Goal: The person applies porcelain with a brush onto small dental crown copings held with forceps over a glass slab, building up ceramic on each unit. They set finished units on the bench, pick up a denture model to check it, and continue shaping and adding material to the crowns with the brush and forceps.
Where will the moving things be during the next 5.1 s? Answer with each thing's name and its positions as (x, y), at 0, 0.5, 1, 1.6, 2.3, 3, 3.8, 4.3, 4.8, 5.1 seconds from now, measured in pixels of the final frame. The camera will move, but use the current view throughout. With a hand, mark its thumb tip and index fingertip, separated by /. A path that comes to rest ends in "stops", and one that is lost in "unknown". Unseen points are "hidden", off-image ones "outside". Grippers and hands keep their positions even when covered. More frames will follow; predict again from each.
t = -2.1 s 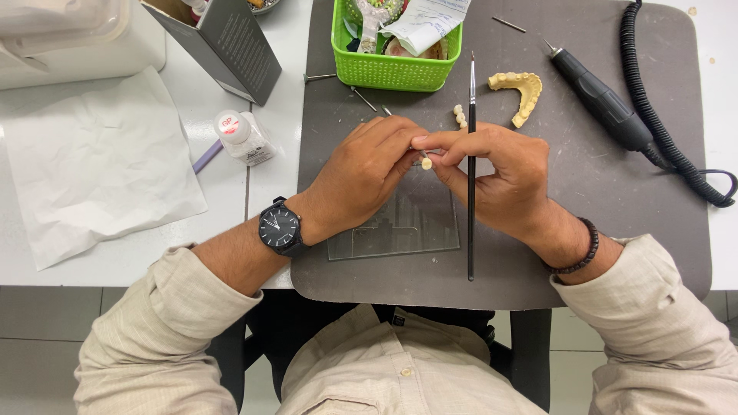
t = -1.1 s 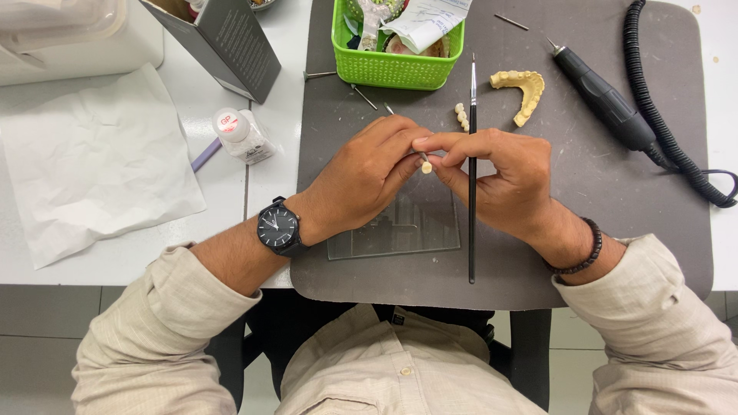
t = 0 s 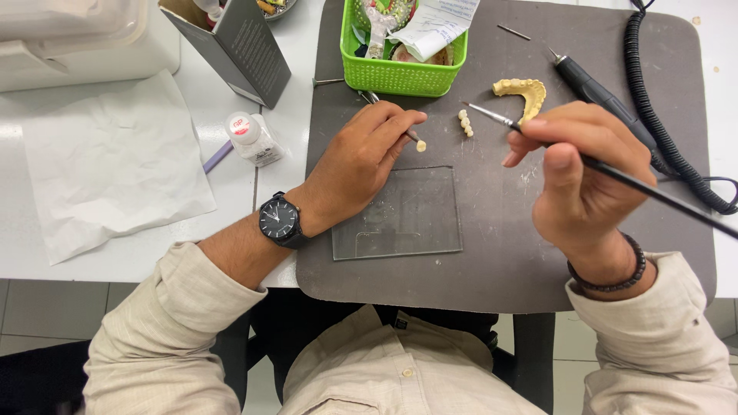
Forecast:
thin black brush: (600, 167) (596, 231) (610, 230) (633, 243) (622, 222) (647, 221) (514, 161) (500, 168) (488, 141) (534, 158)
steel locking forceps: (401, 124) (410, 119) (412, 120) (413, 120) (401, 103) (410, 115) (413, 112) (417, 139) (389, 105) (378, 95)
small ivory dental crown: (421, 146) (435, 144) (438, 147) (438, 149) (412, 127) (404, 80) (400, 53) (406, 115) (398, 103) (416, 110)
left hand: (408, 142)/(423, 113) (420, 140)/(437, 109) (420, 138)/(438, 107) (423, 139)/(441, 106) (414, 125)/(438, 71) (420, 120)/(434, 69) (416, 120)/(436, 90) (415, 142)/(420, 105) (381, 101)/(392, 70) (389, 115)/(397, 85)
right hand: (556, 155)/(533, 125) (516, 192)/(538, 177) (517, 181)/(527, 175) (550, 194)/(563, 185) (543, 174)/(569, 164) (563, 173)/(586, 156) (456, 157)/(475, 145) (444, 169)/(462, 157) (438, 142)/(451, 117) (551, 167)/(487, 116)

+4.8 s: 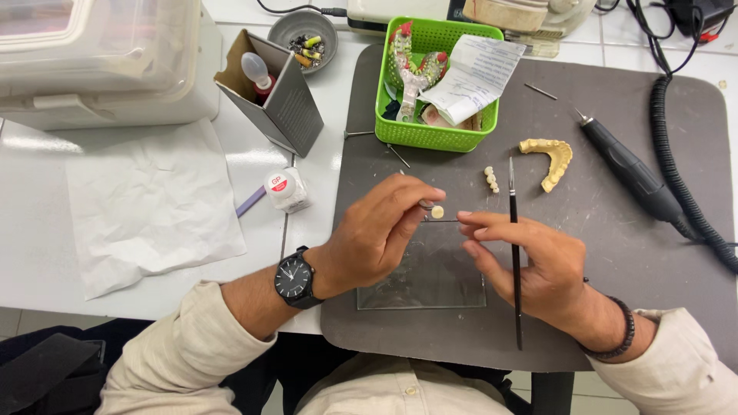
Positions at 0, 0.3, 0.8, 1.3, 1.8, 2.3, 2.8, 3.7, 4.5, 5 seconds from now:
thin black brush: (515, 251) (559, 298) (573, 305) (584, 315) (584, 325) (581, 329) (532, 264) (635, 263) (622, 242) (675, 287)
steel locking forceps: (429, 213) (418, 201) (423, 202) (422, 206) (409, 210) (409, 209) (421, 220) (443, 299) (421, 269) (432, 252)
small ivory dental crown: (437, 212) (452, 217) (453, 214) (453, 219) (421, 200) (426, 199) (449, 217) (459, 289) (446, 248) (443, 214)
left hand: (422, 211)/(436, 193) (427, 218)/(436, 196) (434, 217)/(434, 201) (434, 220)/(432, 205) (420, 212)/(423, 199) (418, 216)/(419, 201) (435, 230)/(434, 212) (455, 295)/(464, 284) (434, 276)/(440, 246) (439, 254)/(442, 246)
right hand: (469, 242)/(483, 227) (575, 312)/(519, 248) (534, 277)/(555, 268) (533, 284)/(542, 269) (533, 292)/(545, 279) (530, 292)/(541, 283) (491, 251)/(502, 249) (576, 234)/(608, 263) (578, 210)/(588, 217) (655, 263)/(639, 203)

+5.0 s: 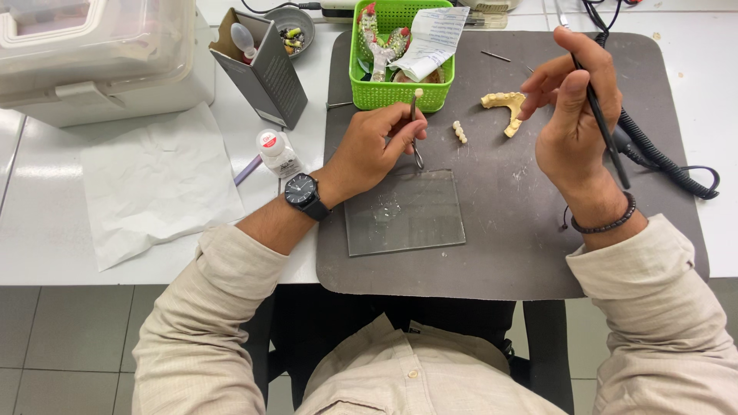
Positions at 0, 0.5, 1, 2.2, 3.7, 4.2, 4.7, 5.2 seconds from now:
thin black brush: (592, 97) (580, 94) (475, 100) (494, 156) (483, 156) stops
steel locking forceps: (414, 129) (413, 115) (430, 132) (414, 117) (430, 141) stops
small ivory dental crown: (419, 92) (391, 53) (412, 67) (406, 68) (432, 135) (431, 133) (433, 135) (439, 146)
left hand: (420, 127)/(423, 126) (418, 114)/(436, 118) (431, 139)/(456, 143) (426, 132)/(426, 124) (433, 155)/(429, 140) (434, 154)/(428, 139) (434, 156)/(430, 140) (430, 157)/(436, 140)
right hand: (571, 76)/(556, 41) (531, 71)/(531, 64) (481, 104)/(478, 92) (444, 143)/(467, 137) (444, 146)/(462, 137) stops

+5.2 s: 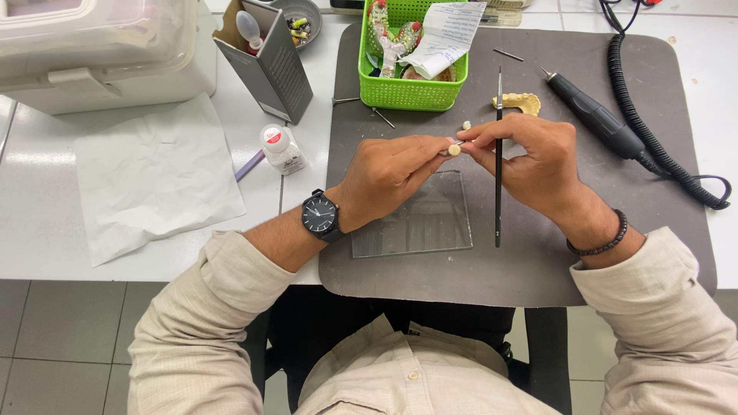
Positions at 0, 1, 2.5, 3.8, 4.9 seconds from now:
thin black brush: (499, 159) (498, 158) (487, 120) (511, 108) (588, 144)
steel locking forceps: (447, 149) (446, 148) (447, 142) (445, 141) (426, 112)
small ivory dental crown: (454, 150) (442, 146) (437, 78) (425, 77) (421, 101)
left hand: (445, 161)/(452, 144) (445, 160)/(448, 143) (455, 156)/(464, 164) (450, 147)/(464, 154) (433, 118)/(447, 98)
right hand: (462, 147)/(477, 140) (461, 148)/(474, 139) (514, 113)/(506, 100) (504, 116)/(503, 91) (550, 100)/(539, 97)

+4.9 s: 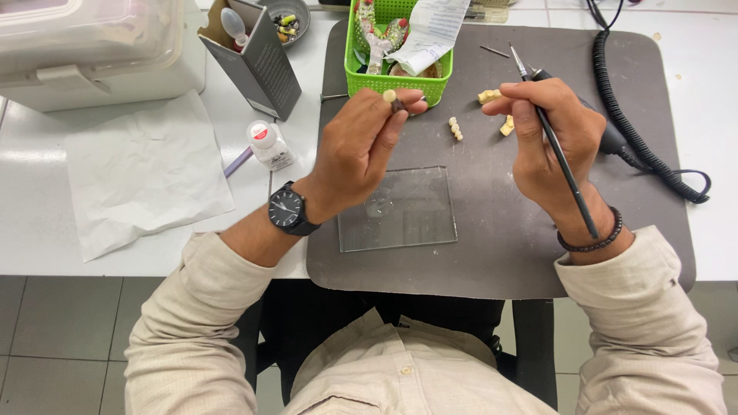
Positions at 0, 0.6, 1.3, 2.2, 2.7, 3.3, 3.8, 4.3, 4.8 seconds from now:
thin black brush: (552, 138) (570, 147) (563, 153) (555, 151) (554, 152) (558, 148) (591, 169) (635, 172) (528, 114)
steel locking forceps: (398, 107) (354, 115) (376, 90) stops
small ivory dental crown: (390, 96) (360, 81) (389, 50) (391, 41) (391, 42) (398, 45) hidden hidden hidden
left hand: (403, 113)/(416, 93) (373, 136)/(374, 116) (397, 123)/(396, 106) (399, 133)/(392, 110) (401, 134)/(389, 105) (367, 171)/(340, 135) (305, 279)/(278, 242) (291, 268)/(263, 240) (283, 266)/(259, 239)
right hand: (516, 96)/(507, 93) (539, 103)/(530, 104) (539, 110)/(530, 106) (527, 108)/(524, 108) (532, 110)/(523, 108) (535, 105)/(528, 104) (566, 110)/(564, 107) (606, 104)/(605, 100) (496, 110)/(529, 112)

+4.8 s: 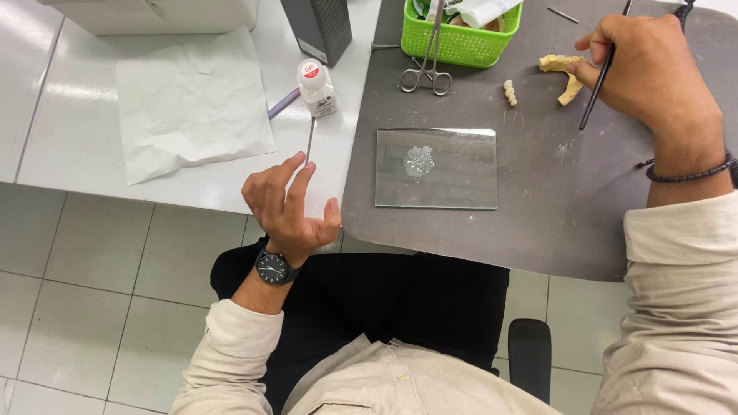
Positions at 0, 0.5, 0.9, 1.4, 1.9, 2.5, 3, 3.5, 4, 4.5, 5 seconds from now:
thin black brush: (605, 67) (588, 79) (659, 72) hidden hidden hidden hidden hidden hidden hidden hidden
yellow dental arch model: (571, 69) (570, 74) (613, 74) outside hidden outside outside outside outside outside outside
left hand: (330, 197)/(311, 166) (318, 199)/(299, 169) (285, 295)/(277, 280) (48, 399)/(52, 407) outside unknown
right hand: (569, 62)/(607, 65) (558, 65)/(590, 86) (605, 51)/(648, 60) unknown

